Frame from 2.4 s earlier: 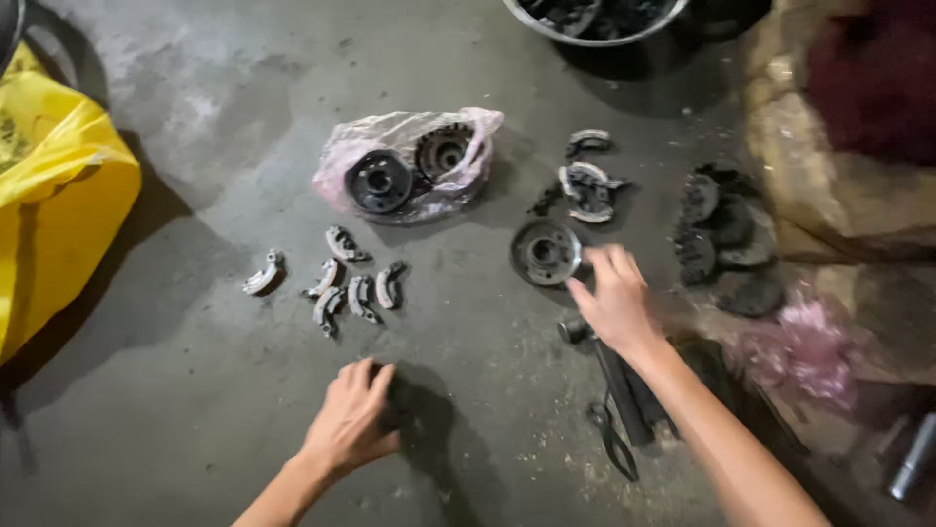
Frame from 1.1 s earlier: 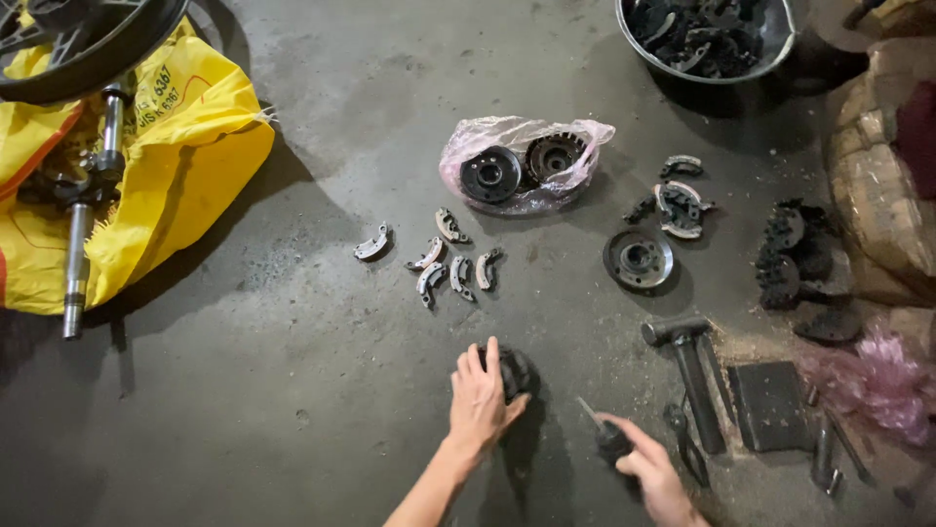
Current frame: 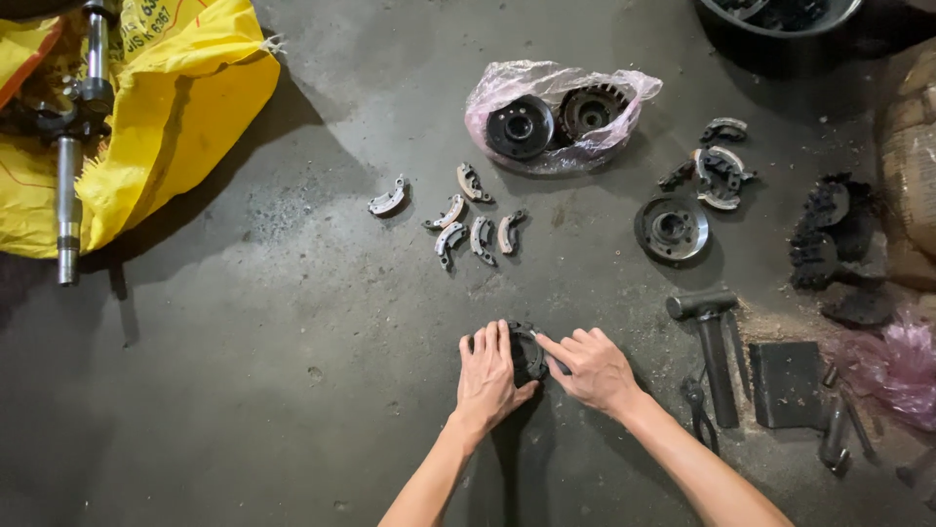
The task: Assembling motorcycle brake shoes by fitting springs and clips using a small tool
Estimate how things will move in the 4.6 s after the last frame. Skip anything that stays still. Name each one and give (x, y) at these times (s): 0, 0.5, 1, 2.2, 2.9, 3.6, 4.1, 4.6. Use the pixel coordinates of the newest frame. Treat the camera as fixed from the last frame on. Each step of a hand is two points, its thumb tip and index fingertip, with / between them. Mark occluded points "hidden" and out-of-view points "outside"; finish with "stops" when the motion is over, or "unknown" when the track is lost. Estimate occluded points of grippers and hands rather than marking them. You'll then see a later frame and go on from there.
round dark clutch base plate: (522, 356) (525, 356) (537, 375) (532, 363) (532, 352) (534, 349) (542, 363) (539, 368)
black-handled pick tool: (544, 341) (535, 334) (540, 349) (566, 349) (555, 337) (553, 336) (556, 345) (547, 343)
left hand: (532, 387)/(501, 324) (547, 384)/(505, 330) (531, 348)/(524, 349) (516, 353)/(530, 311) (534, 386)/(514, 328) (535, 385)/(515, 327) (544, 362)/(523, 331) (537, 346)/(528, 341)
right hand: (548, 355)/(536, 332) (546, 348)/(537, 334) (554, 352)/(548, 352) (572, 356)/(569, 350) (556, 347)/(550, 332) (558, 346)/(552, 331) (565, 356)/(552, 339) (553, 352)/(551, 354)

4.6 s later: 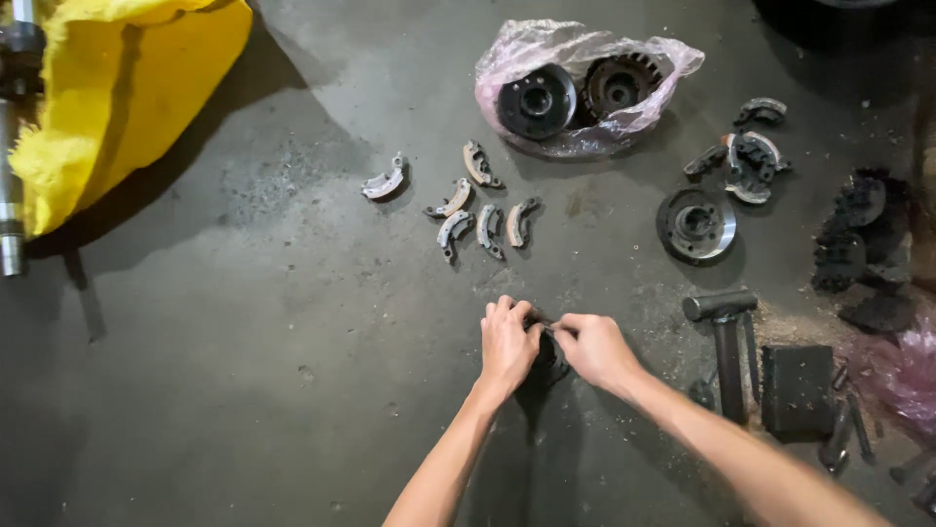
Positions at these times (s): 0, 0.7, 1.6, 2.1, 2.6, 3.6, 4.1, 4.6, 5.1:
round dark clutch base plate: (543, 353) (539, 348) (536, 333) (536, 336) (542, 337) (549, 350) (542, 348) (541, 345) (549, 347)
black-handled pick tool: (553, 328) (594, 325) (581, 332) (563, 323) (558, 326) (566, 325) (653, 316) stops
metal hammer: (727, 351) (727, 351) (727, 351) (727, 351) (727, 351) (727, 351) (725, 309) (709, 338) (574, 359)
left hand: (542, 330)/(533, 324) (532, 327)/(531, 326) (536, 367)/(511, 301) (537, 370)/(513, 305) (553, 358)/(517, 312) (539, 327)/(536, 317) (520, 325)/(515, 318) (549, 396)/(516, 311) (563, 377)/(536, 302)
right hand: (559, 337)/(556, 339) (594, 329)/(591, 338) (582, 344)/(575, 321) (566, 332)/(558, 313) (566, 333)/(558, 317) (558, 328)/(557, 324) (668, 321)/(676, 310) (692, 358)/(698, 344) (580, 390)/(577, 343)

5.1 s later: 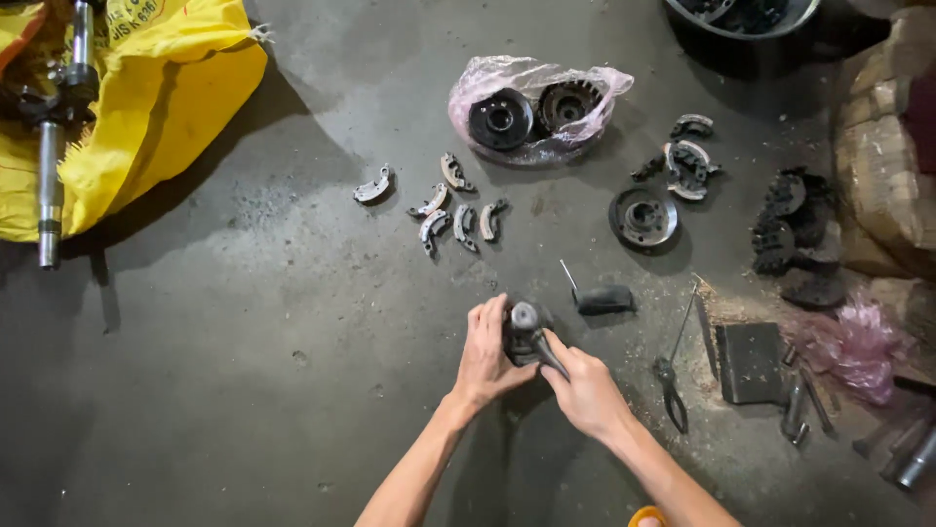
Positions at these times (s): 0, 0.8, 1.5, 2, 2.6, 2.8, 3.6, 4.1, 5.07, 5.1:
round dark clutch base plate: (522, 340) (508, 349) (506, 353) (510, 334) (504, 338) (495, 334) (497, 336) (490, 345) stops
metal hammer: (541, 346) (581, 385) (584, 378) (537, 352) (572, 347) (637, 300) (680, 332) stops
thin metal retaining ring: hidden (492, 316) (483, 282) stops
dark curved shoe: hidden hidden hidden hidden hidden hidden hidden (473, 308) (417, 313) (417, 313)
left hand: (535, 365)/(506, 297) (513, 316)/(503, 284) (513, 374)/(474, 305) (526, 360)/(491, 296) (528, 360)/(490, 287) (509, 344)/(477, 294) (491, 323)/(480, 299) (482, 316)/(473, 297) (472, 326)/(473, 308) (480, 332)/(483, 314)
right hand: (549, 374)/(544, 333) (582, 412)/(585, 374) (588, 412)/(585, 370) (551, 392)/(550, 345) (576, 385)/(579, 337) (620, 337)/(638, 305) (545, 309)/(538, 299) (510, 328)/(501, 303) (567, 339)/(561, 319) (569, 335)/(562, 320)

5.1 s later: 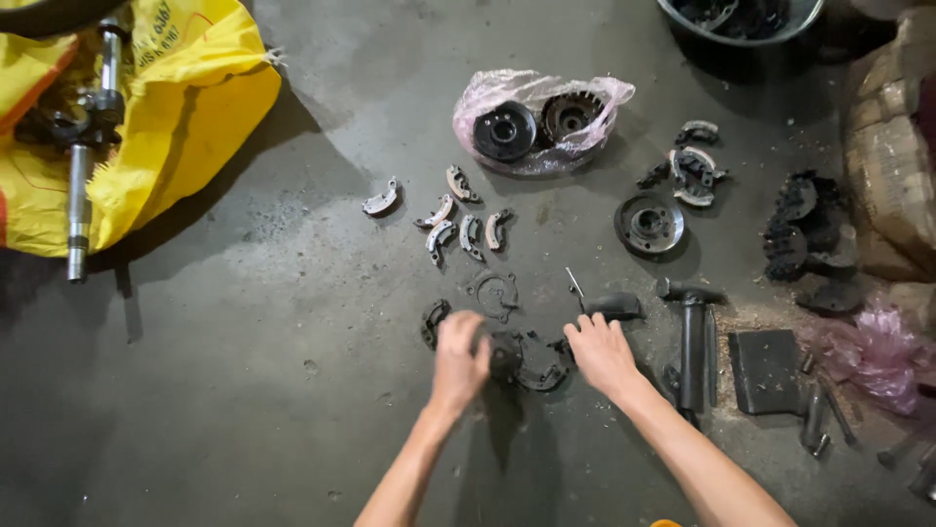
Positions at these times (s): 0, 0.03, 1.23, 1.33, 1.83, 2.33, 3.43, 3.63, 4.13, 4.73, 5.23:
dark curved shoe: hidden hidden (520, 351) (509, 354) (447, 315) (455, 323) stops
dark curved shoe: (543, 379) (543, 379) (543, 379) (543, 379) (537, 375) (529, 360) (476, 353) (480, 353) stops
thin metal rod: hidden hidden hidden hidden hidden hidden hidden hidden (715, 340) (711, 420) (494, 372)
left hand: (485, 340)/(486, 321) (493, 346)/(495, 328) (514, 363)/(518, 350) (519, 368)/(511, 352) (454, 337)/(447, 319) (535, 370)/(524, 361) (469, 364)/(467, 336) (462, 361)/(466, 336) (459, 363)/(460, 340) (472, 367)/(472, 331) (482, 364)/(481, 329)
right hand: (580, 353)/(573, 334) (582, 349)/(575, 334) (531, 349)/(532, 345) (529, 351)/(531, 344) (535, 386)/(536, 362) (522, 378)/(534, 358) (724, 317)/(726, 310) (716, 358)/(723, 351) (680, 350)/(675, 343) (686, 382)/(677, 342) (521, 362)/(511, 357)

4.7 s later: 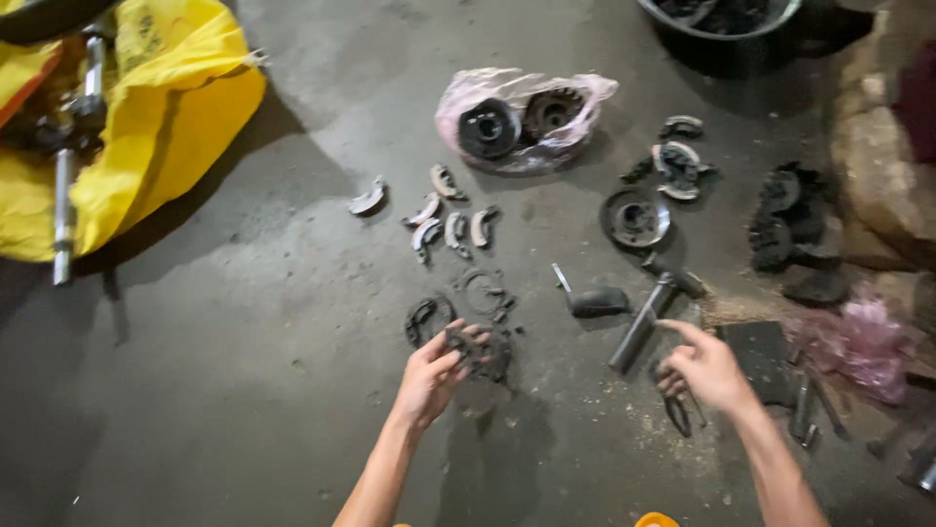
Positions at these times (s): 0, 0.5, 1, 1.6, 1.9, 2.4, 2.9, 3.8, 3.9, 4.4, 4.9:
dark curved shoe: (418, 321) (418, 321) (418, 321) (418, 321) (418, 321) (418, 321) (418, 321) (426, 317) (443, 323) (430, 330) (389, 370)
dark curved shoe: (443, 310) (443, 310) (443, 310) (446, 300) (455, 323) (462, 341) (465, 331) (433, 389) stops
dark curved shoe: (464, 346) (461, 344) (481, 361) (432, 408) stops
thin metal rod: (690, 395) (483, 347) (520, 355) (532, 306) (537, 286) (489, 342) (493, 342) (501, 340) (485, 329) (555, 317) (590, 379)
left hand: (459, 353)/(459, 319) (468, 350)/(468, 316) (493, 380)/(496, 345) (450, 318)/(443, 306) (455, 332)/(451, 309) (461, 347)/(460, 321) (470, 340)/(460, 328) (439, 325)/(432, 309) (449, 333)/(453, 310) (443, 341)/(432, 323) (399, 380)/(392, 357)
right hand: (672, 361)/(664, 322) (505, 346)/(496, 342) (488, 393)/(515, 377) (552, 294)/(552, 296) (551, 299)/(543, 288) (504, 345)/(493, 339) (500, 353)/(499, 338) (513, 352)/(504, 344) (506, 335)/(497, 330) (563, 333)/(564, 324) (475, 409)/(471, 393)

